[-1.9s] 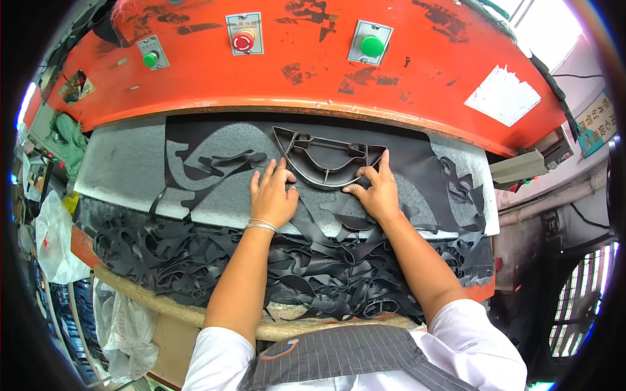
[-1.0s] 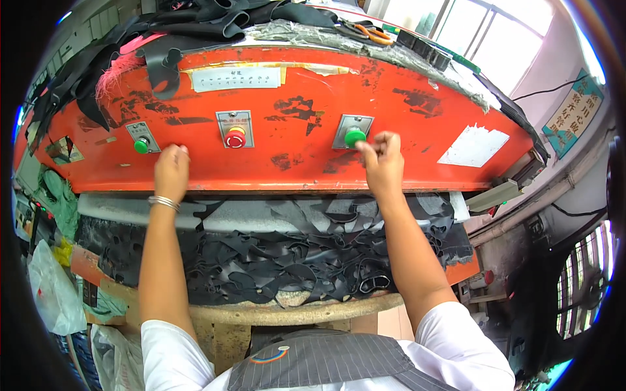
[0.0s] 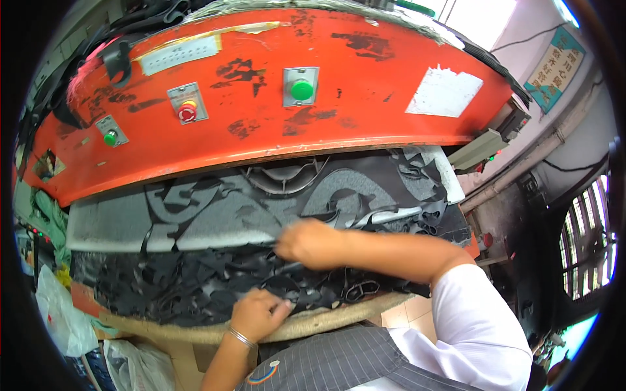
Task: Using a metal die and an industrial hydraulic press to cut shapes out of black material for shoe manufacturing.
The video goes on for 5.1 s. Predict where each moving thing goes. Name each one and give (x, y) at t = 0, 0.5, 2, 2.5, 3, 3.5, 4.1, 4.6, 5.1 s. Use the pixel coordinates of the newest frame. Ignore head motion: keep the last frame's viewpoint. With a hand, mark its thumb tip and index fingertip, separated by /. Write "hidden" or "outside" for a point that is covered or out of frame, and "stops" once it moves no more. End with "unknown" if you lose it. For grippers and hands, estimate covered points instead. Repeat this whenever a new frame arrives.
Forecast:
large crescent-shaped metal die: (284, 175) (288, 171) (311, 159) (310, 164) hidden hidden (326, 147) (312, 132) (360, 167)
sliding press table with white cutting board: (269, 244) (276, 245) (276, 245) (276, 245) (276, 245) (275, 239) (308, 228) (318, 217) (318, 217)
left hand: (283, 303)/(277, 303) (267, 215)/(263, 201) (263, 184)/(259, 180) (251, 184)/(244, 174) (90, 149)/(71, 164) (270, 331)/(265, 329) (250, 272)/(244, 272) (244, 158)/(244, 149) (297, 190)/(298, 160)
right hand: (293, 262)/(289, 254) (264, 164)/(264, 160) (343, 174)/(346, 146) (348, 173)/(356, 145) (288, 124)/(306, 112) (300, 343)/(294, 324) (306, 243)/(308, 222) (319, 155)/(330, 129) (368, 195)/(375, 174)

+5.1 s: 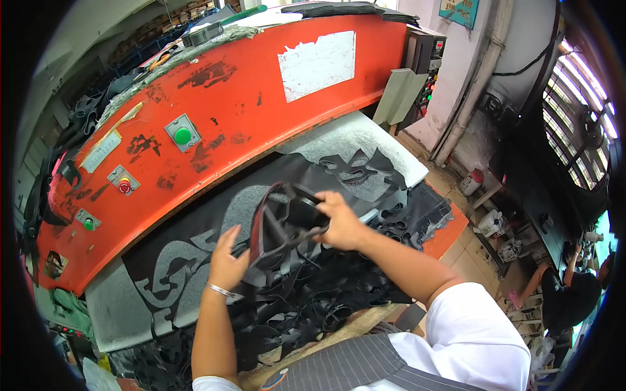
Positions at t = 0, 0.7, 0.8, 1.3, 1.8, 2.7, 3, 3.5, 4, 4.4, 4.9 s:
large crescent-shaped metal die: (286, 221) (300, 271) (301, 278) (364, 239) (333, 251) (292, 180) (285, 176) (284, 175) (287, 167) stops
black crescent-shaped cut piece: (274, 237) (280, 309) (252, 327) outside hidden hidden hidden hidden hidden hidden hidden
left hand: (246, 255)/(236, 229) (285, 321)/(276, 313) (256, 343)/(245, 338) outside unknown
right hand: (311, 238)/(311, 213) (326, 289)/(321, 262) (332, 285)/(329, 256) (388, 248)/(397, 216) (366, 258)/(364, 231) (308, 207)/(320, 189) (300, 200)/(311, 183) (319, 206)/(318, 178) (317, 204)/(317, 175) (322, 204)/(325, 173) (325, 207)/(327, 176)

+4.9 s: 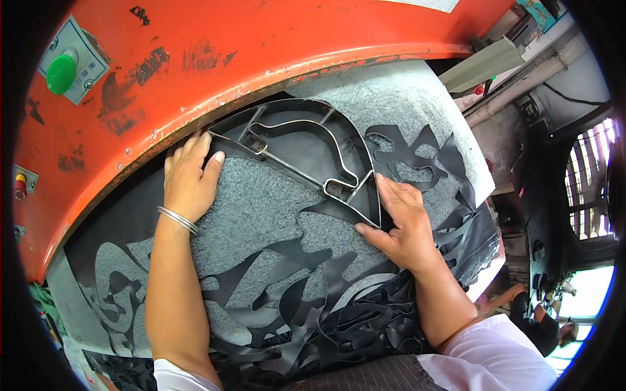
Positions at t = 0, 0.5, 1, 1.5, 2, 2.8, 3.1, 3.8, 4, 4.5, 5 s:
large crescent-shaped metal die: (304, 153) (307, 153) (307, 152) (302, 156) (279, 149) (286, 144) (291, 141) (289, 150) (299, 161) (363, 328) hidden
left hand: (218, 158)/(206, 133) (215, 161)/(201, 137) (215, 162)/(201, 139) (214, 155)/(210, 146) (195, 159)/(187, 155) (219, 154)/(187, 139) (195, 161)/(185, 142) (191, 167)/(187, 149) (203, 192)/(182, 162) (64, 315)/(55, 317) outside
right hand: (363, 232)/(379, 177) (356, 239)/(370, 183) (361, 234)/(375, 180) (368, 231)/(380, 176) (349, 214)/(355, 159) (343, 211)/(354, 157) (346, 214)/(359, 157) (346, 216)/(352, 169) (345, 218)/(353, 170) (222, 348)/(231, 294) outside

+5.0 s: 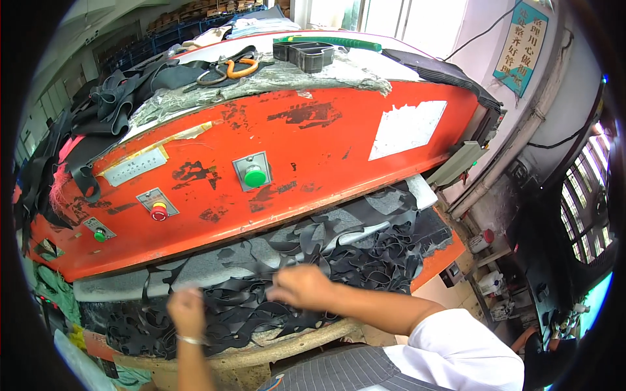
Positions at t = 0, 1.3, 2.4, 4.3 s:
large crescent-shaped metal die: hidden (311, 192) (411, 196) (223, 321)
left hand: (196, 293)/(191, 288) (244, 215)/(233, 204) (254, 214)/(241, 202) outside
right hand: (271, 297)/(282, 284) (312, 216)/(320, 202) (416, 226)/(420, 214) (278, 229)/(279, 215)

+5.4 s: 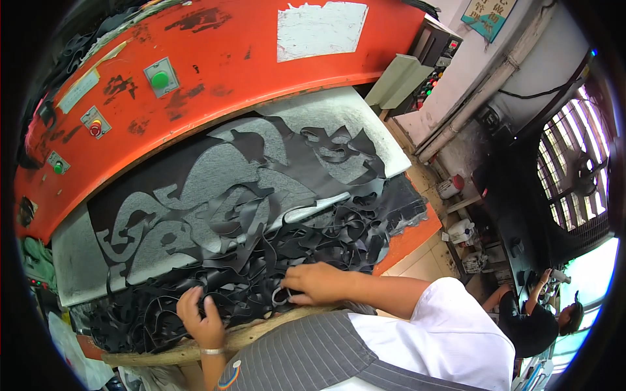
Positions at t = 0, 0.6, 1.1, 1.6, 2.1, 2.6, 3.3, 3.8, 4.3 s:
small curved metal die: (282, 294) (321, 181) (326, 183) (324, 183) (322, 182) (319, 182) (311, 152) (301, 167) (302, 175)
sliding press table with white cutting board: (249, 244) (248, 243) (230, 252) (230, 252) (238, 257) (240, 248) (250, 238) (240, 240) (217, 264)
left hand: (206, 301)/(198, 290) (252, 302)/(244, 292) (225, 298)/(216, 285) (68, 264)/(55, 267) (262, 332)/(261, 328) (267, 324)/(264, 324) (268, 321)/(265, 323) (265, 318)/(261, 319) (94, 239)/(81, 241)
right hand: (296, 301)/(285, 283) (331, 201)/(326, 175) (336, 204)/(330, 178) (173, 209)/(188, 184) (292, 335)/(292, 313) (315, 205)/(329, 192) (307, 162)/(313, 147) (309, 179)/(306, 157) (224, 198)/(230, 164)

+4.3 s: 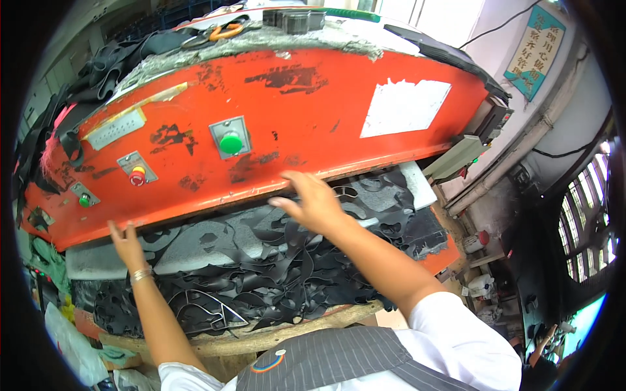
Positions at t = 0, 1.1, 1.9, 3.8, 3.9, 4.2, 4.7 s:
small curved metal die: (344, 192) (344, 192) (335, 166) (337, 178) (337, 178) (328, 166) (311, 155)
sliding press table with white cutting board: (259, 259) (273, 256) (277, 246) (268, 250) (265, 250) (269, 253) (258, 262)
left hand: (126, 220)/(110, 219) (292, 323)/(286, 329) (329, 298)/(324, 295) (297, 325)/(291, 325) (296, 326)/(290, 326) (302, 320)/(294, 324) (305, 322)/(296, 325)
right hand: (276, 203)/(285, 174) (327, 329)/(326, 315) (332, 179)/(342, 166) (317, 305)/(316, 296) (319, 286)/(319, 278) (318, 174)/(333, 168) (310, 167)/(313, 152)

